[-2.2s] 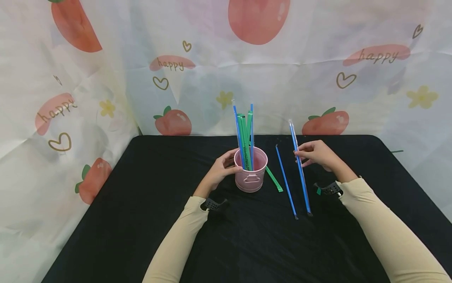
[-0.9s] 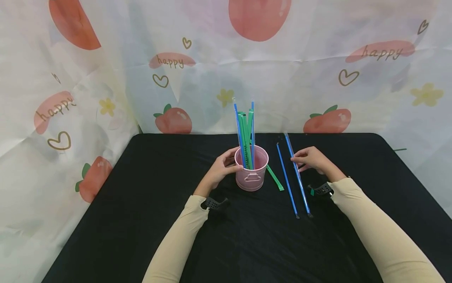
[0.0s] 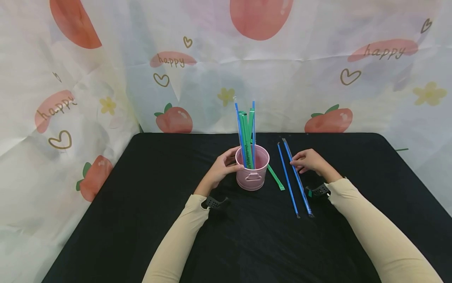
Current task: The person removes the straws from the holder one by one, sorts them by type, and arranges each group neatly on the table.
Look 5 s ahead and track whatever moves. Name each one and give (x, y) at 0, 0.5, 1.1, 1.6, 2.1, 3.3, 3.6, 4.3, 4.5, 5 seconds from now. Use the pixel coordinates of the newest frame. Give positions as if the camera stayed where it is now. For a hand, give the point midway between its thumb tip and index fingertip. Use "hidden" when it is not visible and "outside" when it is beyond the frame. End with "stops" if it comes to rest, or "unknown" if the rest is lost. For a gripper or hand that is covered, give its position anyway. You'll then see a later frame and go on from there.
blue wrapped straw: (297, 176) (297, 176) (297, 177) (297, 187) stops
green wrapped straw: (271, 171) (271, 171) (271, 171) (271, 171) (271, 171) (270, 170) (270, 169) (270, 168) (270, 166) (271, 160)
right hand: (298, 163) (298, 164) (298, 163) (297, 157) (285, 154) (273, 159) (274, 160) (273, 160) (273, 160) (276, 156)

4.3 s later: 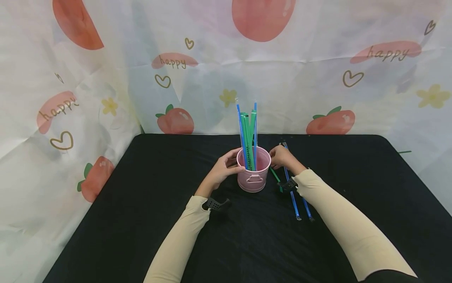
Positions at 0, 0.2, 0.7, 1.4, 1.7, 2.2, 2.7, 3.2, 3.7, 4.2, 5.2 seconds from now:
green wrapped straw: (272, 170) (272, 168) (273, 162) (283, 152) (291, 151) (307, 155) (320, 160) (330, 167) (333, 172) (335, 176) (342, 177)
right hand: (275, 162) (275, 162) (277, 157) (289, 149) (297, 149) (312, 152) (325, 156) (333, 163) (339, 170) (341, 173) (347, 175)

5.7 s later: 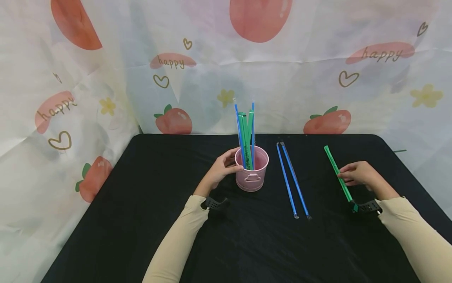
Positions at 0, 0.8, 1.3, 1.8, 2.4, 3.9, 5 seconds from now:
right hand: (345, 175) (346, 176) (347, 176) (349, 172) (347, 167) (330, 154) (319, 147)

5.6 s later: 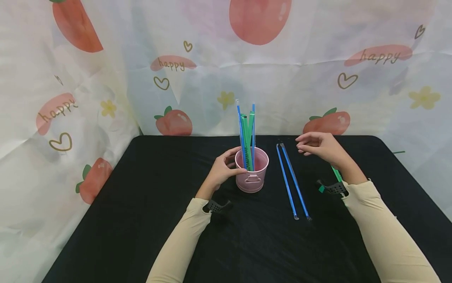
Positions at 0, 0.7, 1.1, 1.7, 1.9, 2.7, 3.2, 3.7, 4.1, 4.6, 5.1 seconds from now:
blue wrapped straw: (254, 141) (254, 141) (254, 141) (254, 141) (254, 141) (253, 140) (256, 140) (256, 140) (258, 139) (260, 136) (264, 132)
right hand: (305, 144) (288, 141) (280, 140) (268, 139) (266, 138) (261, 140) (263, 141) (263, 141) (264, 139) (267, 136) (270, 131)

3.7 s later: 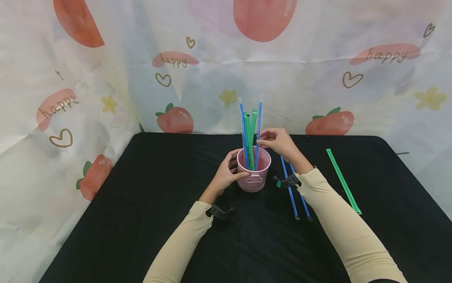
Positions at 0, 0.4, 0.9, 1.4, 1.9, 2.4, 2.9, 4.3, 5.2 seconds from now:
blue wrapped straw: (258, 139) (260, 138) (263, 135) (267, 131) (271, 124) (274, 119) (280, 114) (289, 124) (294, 143)
right hand: (266, 140) (267, 138) (270, 135) (273, 130) (277, 123) (280, 118) (286, 114) (296, 121) (300, 138)

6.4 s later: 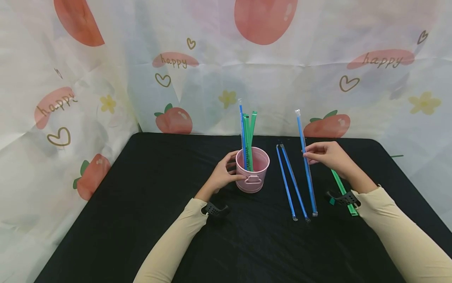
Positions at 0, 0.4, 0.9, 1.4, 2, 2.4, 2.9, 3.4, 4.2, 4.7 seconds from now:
blue wrapped straw: (307, 163) (308, 167) (305, 169) (304, 171) (303, 173) (303, 176) (302, 177) stops
right hand: (311, 153) (312, 156) (309, 159) (307, 161) (307, 163) (306, 165) (305, 166) (305, 167) (303, 170) (303, 170)

